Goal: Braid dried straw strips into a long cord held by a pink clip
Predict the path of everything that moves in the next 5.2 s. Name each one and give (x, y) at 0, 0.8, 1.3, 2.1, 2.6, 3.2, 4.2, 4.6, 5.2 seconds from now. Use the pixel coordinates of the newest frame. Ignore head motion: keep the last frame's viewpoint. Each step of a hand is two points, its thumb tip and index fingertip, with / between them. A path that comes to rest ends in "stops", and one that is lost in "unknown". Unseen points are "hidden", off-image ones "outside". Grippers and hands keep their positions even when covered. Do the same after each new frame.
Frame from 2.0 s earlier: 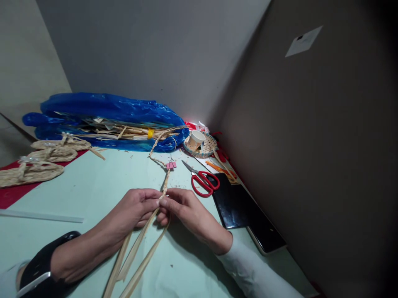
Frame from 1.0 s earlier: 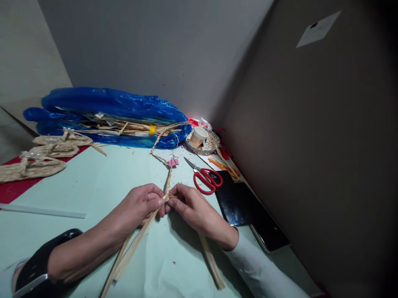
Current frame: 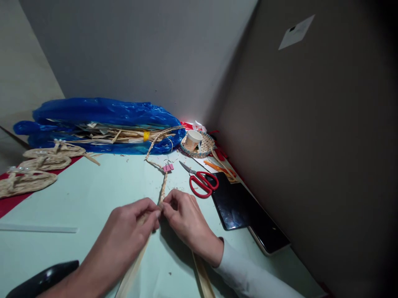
left hand: (162, 212)/(157, 227) (169, 206)/(165, 209) (164, 202)/(158, 212) (167, 206)/(157, 213) (162, 209)/(154, 215) (165, 204)/(161, 211) (162, 208)/(159, 219) (159, 210)/(157, 223) (161, 211)/(160, 225)
right hand: (164, 205)/(164, 211) (161, 204)/(162, 207) (163, 203)/(164, 217) (162, 208)/(163, 219) (161, 218)/(161, 225) (166, 198)/(165, 207) (159, 205)/(164, 223) (160, 205)/(160, 225) (158, 202)/(155, 215)

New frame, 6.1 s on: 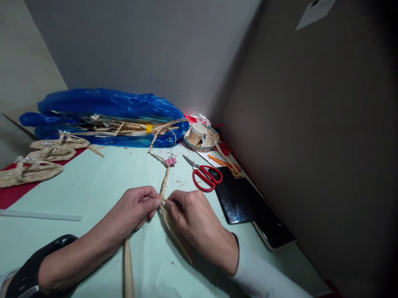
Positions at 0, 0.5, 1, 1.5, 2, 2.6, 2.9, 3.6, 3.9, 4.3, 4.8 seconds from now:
left hand: (168, 198)/(157, 209) (166, 205)/(161, 211) (168, 197)/(162, 209) (168, 196)/(164, 204) (166, 199)/(161, 195) (167, 219)/(166, 233) (161, 226)/(173, 231) (170, 203)/(159, 216) (166, 205)/(160, 220) (169, 206)/(166, 213) (168, 207)/(168, 211)
right hand: (169, 203)/(169, 214) (167, 209)/(165, 217) (168, 214)/(160, 212) (165, 195)/(163, 204) (162, 201)/(160, 220) (163, 201)/(175, 217) (159, 201)/(158, 216) (169, 206)/(163, 222) (166, 211)/(167, 222) (154, 231)/(153, 230) (157, 201)/(160, 214)

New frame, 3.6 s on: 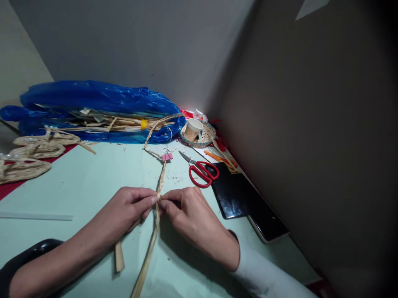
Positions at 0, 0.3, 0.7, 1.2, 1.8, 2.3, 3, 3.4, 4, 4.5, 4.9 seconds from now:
left hand: (166, 200)/(155, 213) (162, 202)/(156, 217) (164, 203)/(162, 210) (164, 203)/(164, 207) (157, 200)/(151, 213) (151, 225)/(158, 237) (160, 201)/(155, 212) (157, 204)/(158, 211) (158, 207)/(162, 208) (153, 203)/(149, 209) (150, 220)/(157, 227)
right hand: (165, 202)/(158, 219) (162, 208)/(163, 219) (149, 228)/(148, 228) (152, 198)/(156, 211) (156, 199)/(154, 214) (153, 203)/(154, 214) (159, 205)/(158, 219) (149, 238)/(143, 234) (153, 199)/(158, 219) (158, 197)/(154, 209) (155, 202)/(153, 219)

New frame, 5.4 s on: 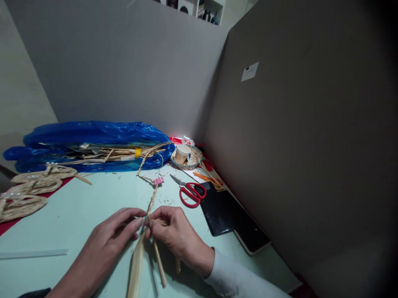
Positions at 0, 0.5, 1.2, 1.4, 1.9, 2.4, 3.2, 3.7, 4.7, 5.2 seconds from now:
braided straw cord: (155, 191) (154, 194) (153, 198) (153, 199) (150, 201) (151, 199) (151, 199) (152, 202) (152, 201) (153, 198)
left hand: (148, 221)/(149, 222) (156, 229)/(151, 233) (152, 237)/(141, 247) (152, 235)/(143, 245) (151, 234)/(148, 242) (145, 232)/(140, 240) (144, 227)/(143, 231) (151, 237)/(145, 244) (154, 241)/(150, 248) (146, 259)/(147, 270)
right hand: (148, 226)/(144, 229) (144, 225)/(143, 231) (151, 237)/(152, 246) (143, 255)/(137, 259) (146, 228)/(146, 230) (146, 231)/(146, 246) (141, 233)/(141, 248) (153, 239)/(156, 255) (142, 233)/(151, 255) (148, 235)/(147, 245)

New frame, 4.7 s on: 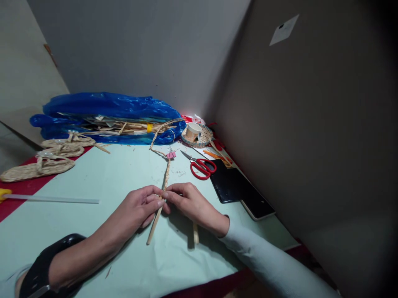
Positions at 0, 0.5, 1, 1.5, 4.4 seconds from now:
left hand: (171, 198)/(167, 204) (165, 211)/(166, 220) (163, 192)/(161, 194) (167, 199)/(160, 209) unknown
right hand: (160, 192)/(168, 210) (165, 195)/(164, 202) (158, 197)/(160, 199) (168, 200)/(169, 210) (170, 150)/(170, 149)

